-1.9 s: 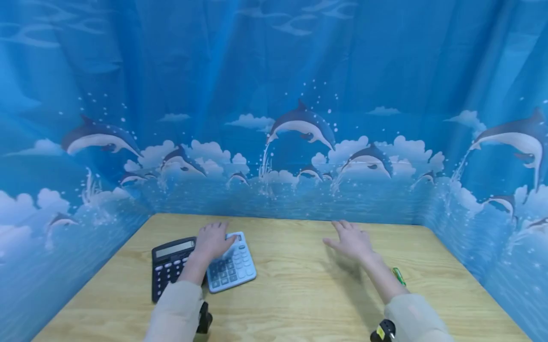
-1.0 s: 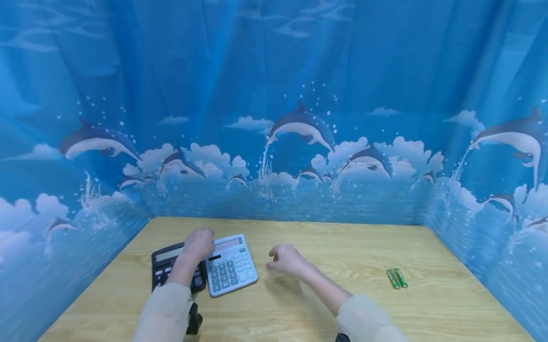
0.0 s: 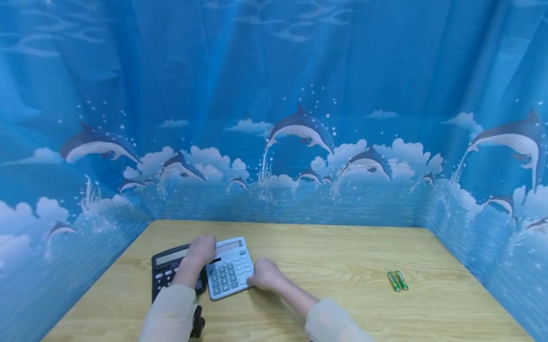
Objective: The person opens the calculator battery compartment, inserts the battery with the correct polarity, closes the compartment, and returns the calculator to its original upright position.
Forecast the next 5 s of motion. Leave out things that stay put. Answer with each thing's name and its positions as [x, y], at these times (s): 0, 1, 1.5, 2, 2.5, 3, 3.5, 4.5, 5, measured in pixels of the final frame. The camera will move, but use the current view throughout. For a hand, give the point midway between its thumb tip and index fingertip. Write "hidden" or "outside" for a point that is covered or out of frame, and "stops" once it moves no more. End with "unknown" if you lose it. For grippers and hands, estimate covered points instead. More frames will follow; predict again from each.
light blue calculator: [230, 268] [231, 268] [237, 262] [249, 254] [265, 244] [279, 236] [285, 235] [291, 238] [292, 248]
left hand: [213, 251] [215, 249] [217, 242] [227, 239] [240, 233] [251, 228] [258, 234] [266, 233] [267, 239]
right hand: [251, 282] [252, 285] [257, 277] [268, 263] [285, 250] [298, 239] [305, 241] [315, 250] [314, 254]

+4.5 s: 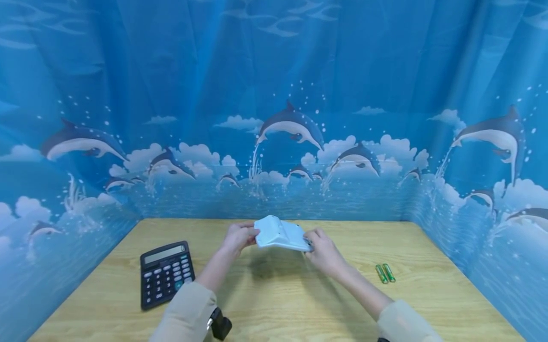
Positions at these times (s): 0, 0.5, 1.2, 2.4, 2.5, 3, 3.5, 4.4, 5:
light blue calculator: [282, 235] [283, 244] [289, 263] [290, 271] stops
light blue battery cover: hidden [276, 235] [280, 254] [280, 263] [280, 263] [280, 264] hidden hidden hidden
left hand: [256, 229] [257, 236] [264, 257] [265, 269] [265, 268] [278, 263] [284, 267] stops
right hand: [305, 246] [304, 250] [309, 266] [308, 272] [306, 269] [301, 277] stops

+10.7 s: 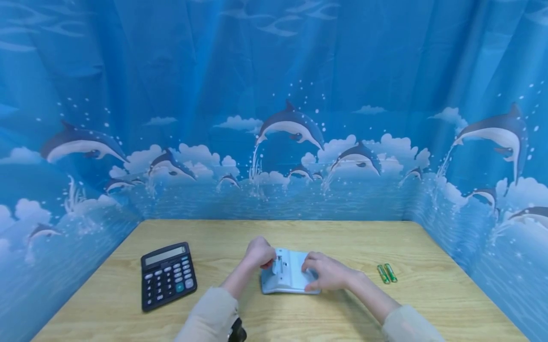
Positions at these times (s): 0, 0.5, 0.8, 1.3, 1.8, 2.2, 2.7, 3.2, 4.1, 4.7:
light blue battery cover: [275, 266] [263, 264] [259, 264] [254, 263] [248, 263] stops
left hand: [269, 261] [261, 259] [255, 260] [242, 263] [239, 266] [241, 266] [269, 277] [273, 285] stops

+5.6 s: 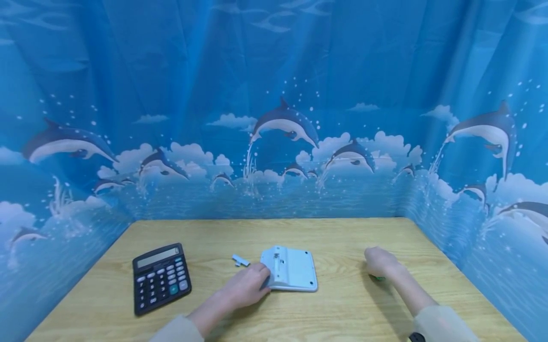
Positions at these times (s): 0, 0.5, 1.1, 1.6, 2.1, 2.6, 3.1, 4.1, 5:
green battery: [378, 276] [359, 263] [345, 253] [328, 249] [297, 252] [280, 257] [276, 262] stops
right hand: [371, 268] [356, 259] [345, 253] [327, 249] [296, 250] [277, 258] [274, 264] [275, 268] [278, 269]

